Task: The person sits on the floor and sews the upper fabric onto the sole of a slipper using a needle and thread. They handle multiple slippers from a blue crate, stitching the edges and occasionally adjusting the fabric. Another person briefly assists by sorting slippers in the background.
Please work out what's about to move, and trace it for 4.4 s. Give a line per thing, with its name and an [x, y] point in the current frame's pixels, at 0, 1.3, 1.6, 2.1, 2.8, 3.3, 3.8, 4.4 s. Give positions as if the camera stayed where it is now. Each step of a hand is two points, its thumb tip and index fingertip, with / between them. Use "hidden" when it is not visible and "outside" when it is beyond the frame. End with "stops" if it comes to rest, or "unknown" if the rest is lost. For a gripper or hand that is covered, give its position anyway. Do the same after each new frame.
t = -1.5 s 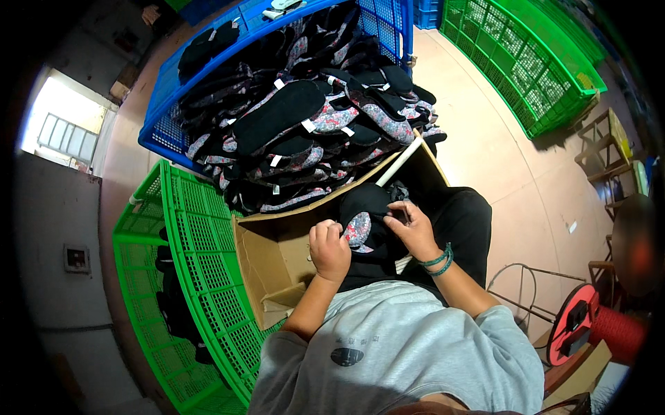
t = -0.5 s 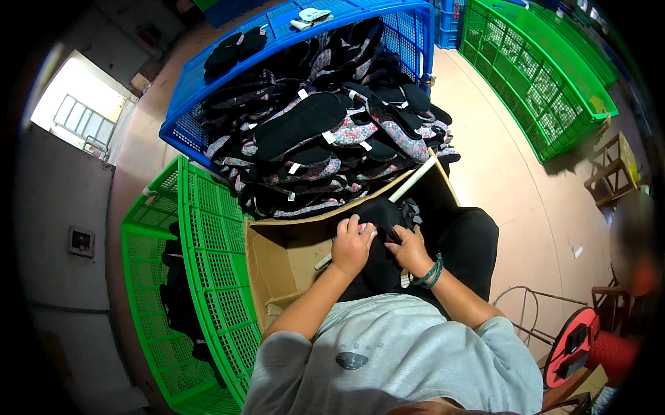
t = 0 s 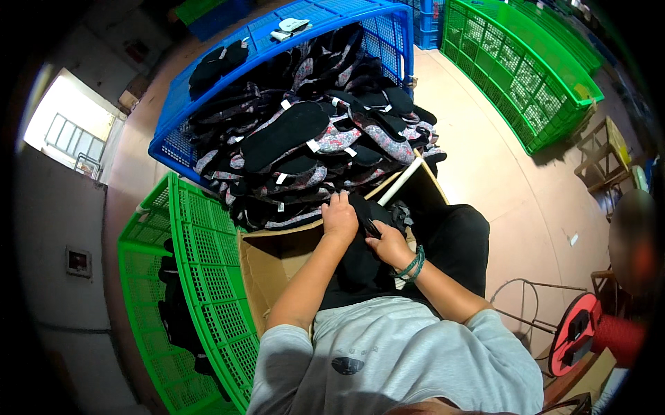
black slipper with floral lining: [362, 247] [354, 274] [400, 303] [427, 283] [400, 257] [388, 259] [174, 286] hidden
small metal thread snips: [372, 228] [383, 266] hidden hidden hidden hidden [419, 242] [422, 248]
left hand: [347, 212]/[345, 208] [350, 270]/[328, 239] [404, 308]/[400, 287] [426, 312]/[419, 289] [391, 291]/[373, 273] [357, 275]/[360, 272] [190, 314]/[201, 306] [221, 297]/[209, 288]
right hand: [367, 241]/[369, 229] [378, 285]/[375, 272] [383, 276]/[376, 266] [399, 254]/[391, 251] [415, 245]/[407, 229] [428, 236]/[421, 217] [425, 233]/[415, 226] [410, 249]/[401, 244]

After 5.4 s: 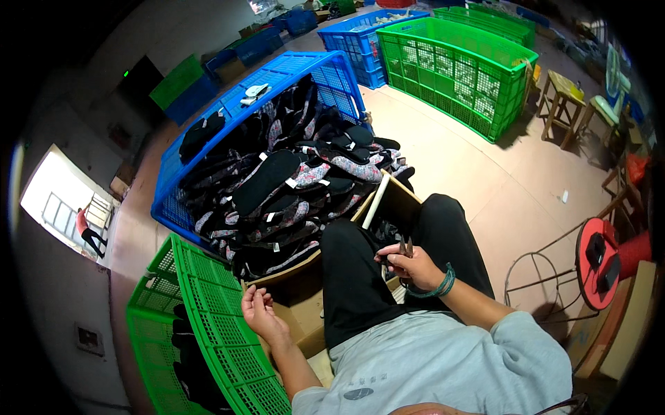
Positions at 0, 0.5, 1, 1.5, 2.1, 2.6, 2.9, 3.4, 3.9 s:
small metal thread snips: [405, 249] hidden hidden hidden hidden [503, 155] [505, 190] [499, 218] [501, 230]
left hand: [256, 292]/[253, 287] [247, 292]/[244, 285] outside/[545, 395] [547, 398]/[570, 371] [567, 370]/[566, 358] [557, 279]/[562, 275] [504, 203]/[507, 200] [463, 189]/[461, 177] [466, 172]/[463, 159]
right hand: [392, 256]/[380, 253] [338, 326]/[321, 330] [322, 372]/[319, 376] [343, 327]/[334, 329] [354, 303]/[344, 303] [493, 158]/[486, 153] [497, 189]/[493, 185] [492, 216]/[489, 213] [494, 229]/[492, 228]

